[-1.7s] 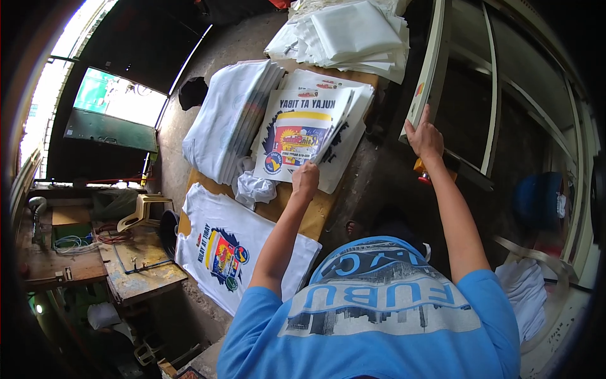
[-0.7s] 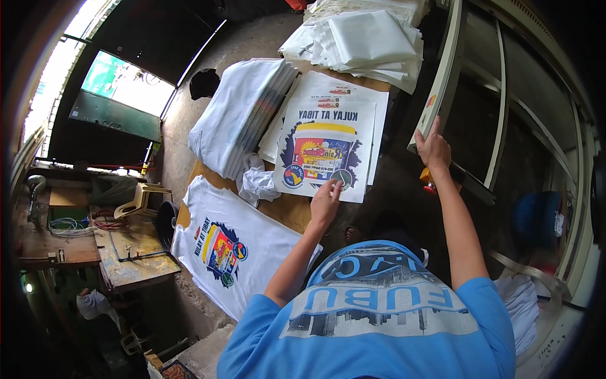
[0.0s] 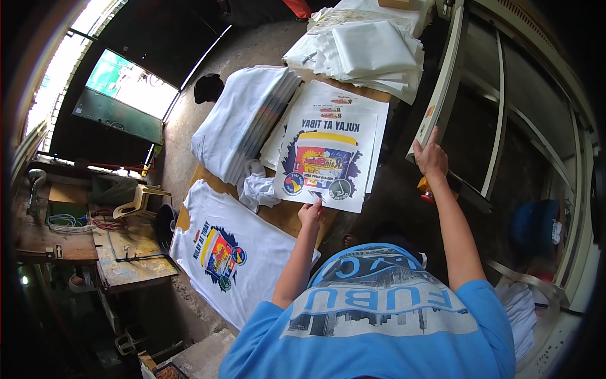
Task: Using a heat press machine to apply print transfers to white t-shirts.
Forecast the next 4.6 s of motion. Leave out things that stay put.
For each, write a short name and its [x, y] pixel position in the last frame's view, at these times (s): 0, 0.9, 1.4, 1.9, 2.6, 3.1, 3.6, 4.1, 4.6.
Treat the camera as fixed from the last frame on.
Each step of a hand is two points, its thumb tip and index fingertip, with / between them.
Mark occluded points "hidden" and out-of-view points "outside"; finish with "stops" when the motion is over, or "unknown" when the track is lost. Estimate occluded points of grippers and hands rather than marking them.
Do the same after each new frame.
bunch of printed transfer sheets: [327, 155] [336, 157] [331, 160] [334, 157] [334, 160] [310, 149] [321, 163] stops
left hand: [319, 198]/[317, 200] [324, 190]/[316, 187] [316, 190]/[317, 192] [333, 191]/[337, 193] [327, 195]/[328, 194] [306, 188]/[303, 183] [306, 196]/[307, 194] [295, 197]/[293, 196] [286, 195]/[289, 197]

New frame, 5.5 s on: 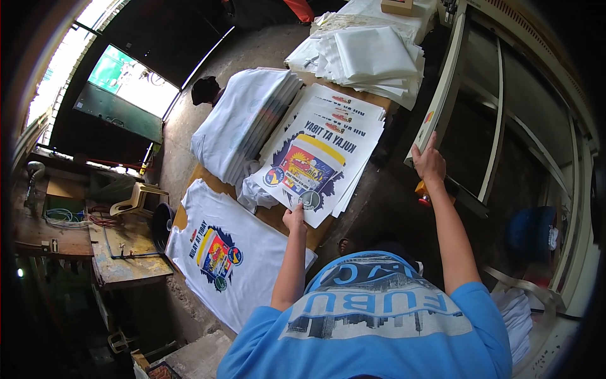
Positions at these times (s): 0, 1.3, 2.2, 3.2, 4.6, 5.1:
bunch of printed transfer sheets: [311, 166] [313, 163] [317, 160] [325, 144] [331, 128] [331, 130]
left hand: [301, 202]/[299, 203] [316, 201]/[312, 200] [316, 202]/[310, 204] [304, 199]/[304, 201] [350, 180]/[336, 160] [347, 172]/[345, 166]

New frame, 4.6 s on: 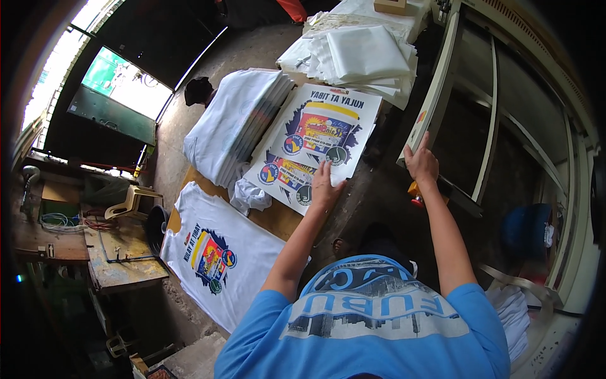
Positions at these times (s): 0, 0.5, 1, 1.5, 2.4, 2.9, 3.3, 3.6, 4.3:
bunch of printed transfer sheets: [322, 130] [322, 132] [307, 149] [294, 165] [304, 157] [303, 151] stops
left hand: [343, 181]/[328, 162] [339, 173]/[337, 167] [291, 195]/[294, 185] [292, 219]/[294, 211] [306, 203]/[304, 205] [310, 198]/[308, 203] [307, 197]/[303, 199] [306, 194]/[300, 197] [306, 191]/[305, 193]

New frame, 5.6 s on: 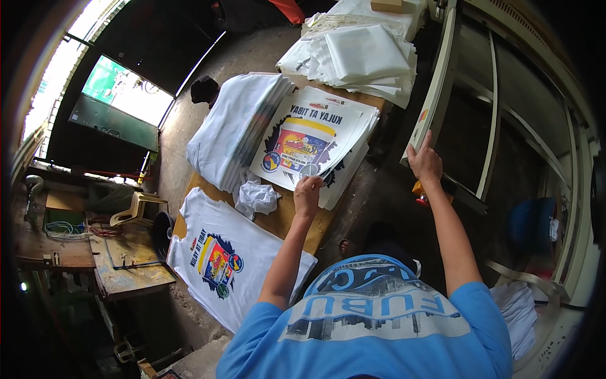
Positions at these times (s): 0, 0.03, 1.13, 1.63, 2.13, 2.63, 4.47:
bunch of printed transfer sheets: [307, 142] [308, 140] [307, 146] [306, 149] [305, 150] [308, 154] [306, 160]
left hand: [320, 183]/[318, 182] [321, 183]/[320, 182] [315, 199]/[322, 186] [326, 203]/[325, 200] [318, 201]/[316, 200] [312, 210]/[318, 197] [318, 211]/[316, 198]

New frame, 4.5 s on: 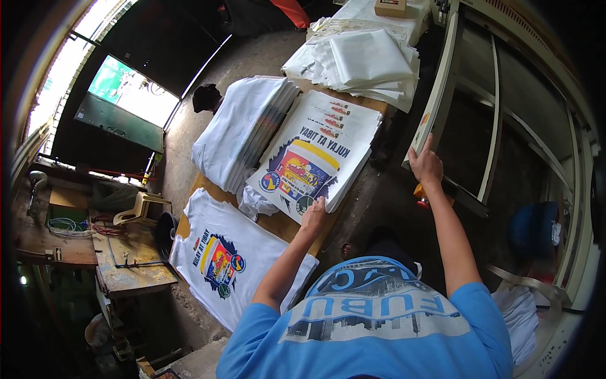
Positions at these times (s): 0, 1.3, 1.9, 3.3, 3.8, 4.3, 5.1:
left hand: [321, 213]/[320, 200] [337, 211]/[332, 188] [325, 198]/[329, 192] [327, 193]/[324, 191] [334, 200]/[328, 190] [328, 195]/[328, 191] [324, 194]/[324, 191]

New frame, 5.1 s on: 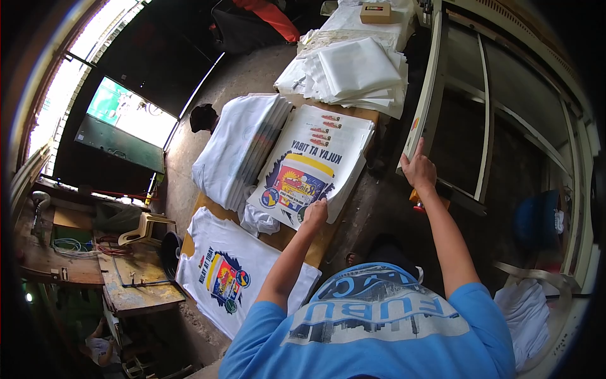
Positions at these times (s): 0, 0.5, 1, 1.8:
left hand: [323, 206]/[323, 204] [319, 230]/[304, 217] [315, 263]/[296, 256] [337, 263]/[325, 253]
right hand: [405, 154]/[424, 138] [407, 155]/[426, 139] [405, 156]/[426, 139] [408, 179]/[416, 162]

